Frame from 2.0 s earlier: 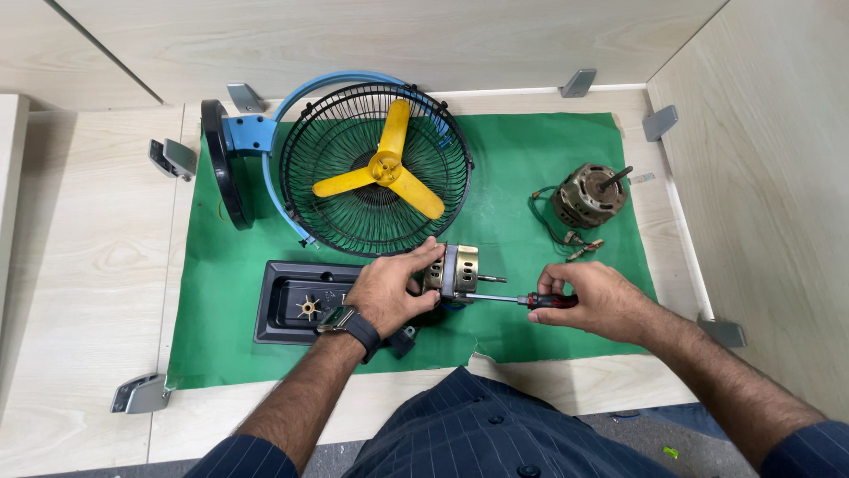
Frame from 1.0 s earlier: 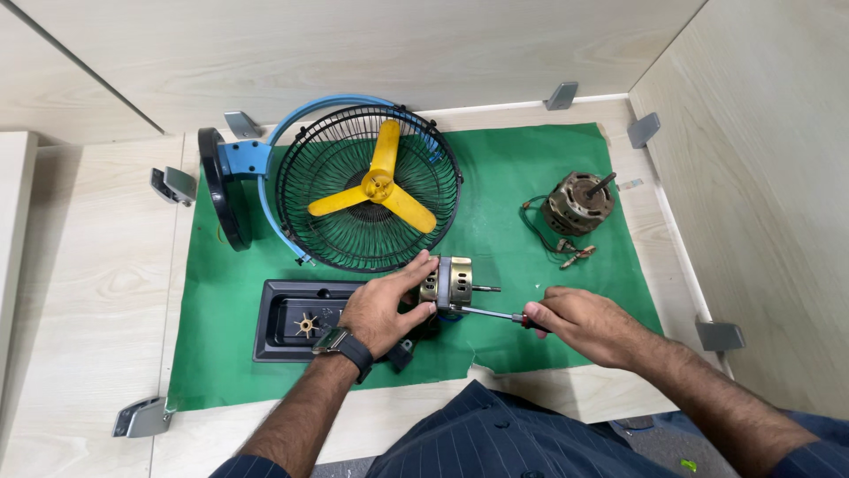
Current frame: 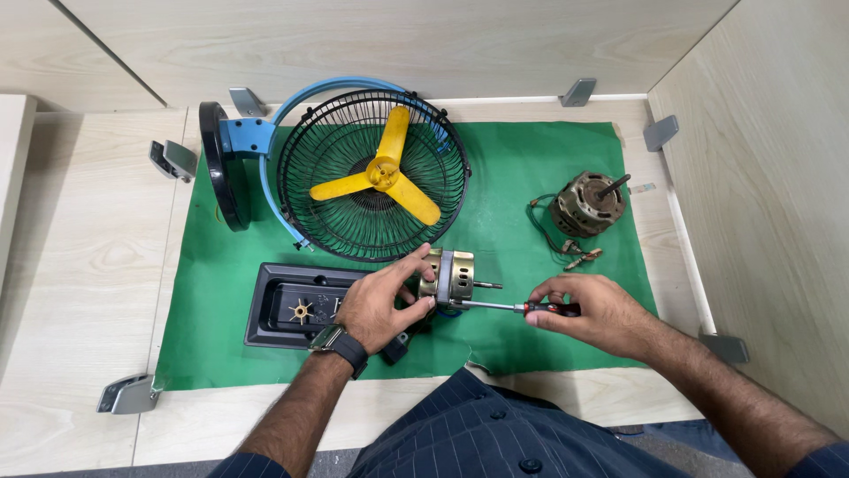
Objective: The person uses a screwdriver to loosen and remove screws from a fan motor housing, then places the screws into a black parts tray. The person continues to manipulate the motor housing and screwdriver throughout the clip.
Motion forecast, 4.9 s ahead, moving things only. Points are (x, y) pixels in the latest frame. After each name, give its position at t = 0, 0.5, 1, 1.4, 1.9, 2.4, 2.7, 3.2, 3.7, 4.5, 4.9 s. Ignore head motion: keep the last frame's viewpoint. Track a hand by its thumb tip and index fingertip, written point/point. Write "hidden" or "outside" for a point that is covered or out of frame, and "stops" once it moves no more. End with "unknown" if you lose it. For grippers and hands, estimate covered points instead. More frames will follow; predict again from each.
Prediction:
left hand: (430, 306)/(429, 273) (425, 304)/(421, 297) (430, 296)/(427, 288) (429, 284)/(430, 279) (431, 300)/(425, 295) stops

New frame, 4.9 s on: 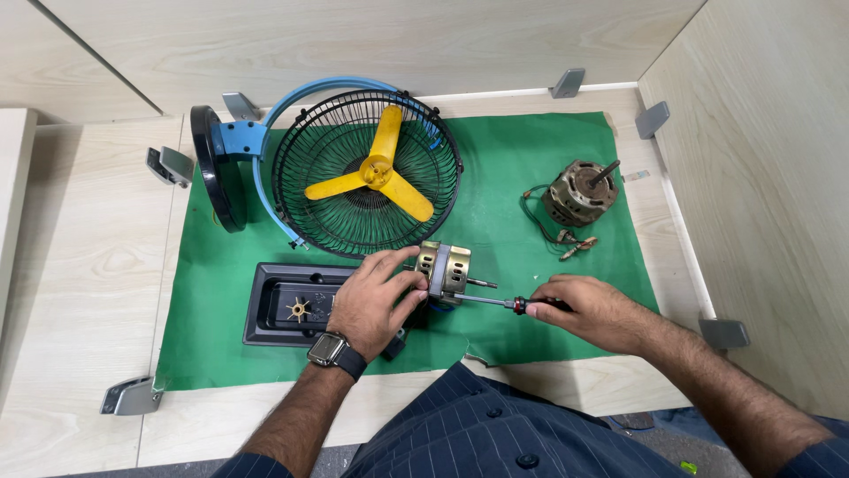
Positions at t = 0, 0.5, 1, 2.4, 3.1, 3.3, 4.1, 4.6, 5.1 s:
screwdriver with red and black handle: (513, 304) (512, 308) (514, 301) (511, 307) (513, 307) (512, 304) (514, 295) (461, 295) (439, 294)
right hand: (531, 310)/(535, 309) (523, 328)/(537, 307) (528, 315)/(530, 297) (524, 313)/(540, 303) (519, 321)/(529, 302) (523, 310)/(522, 304) (522, 321)/(536, 302) (471, 314)/(471, 291) (454, 311)/(458, 294)

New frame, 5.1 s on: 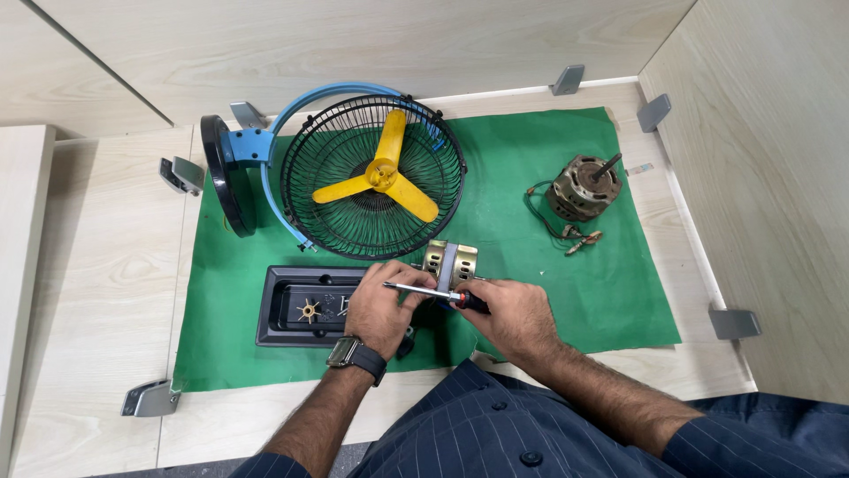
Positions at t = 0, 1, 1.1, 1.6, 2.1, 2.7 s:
left hand: (426, 291)/(430, 284) (431, 283)/(426, 276) (429, 292)/(430, 281) (432, 296)/(431, 283) (435, 279)/(415, 269) (431, 297)/(420, 290)

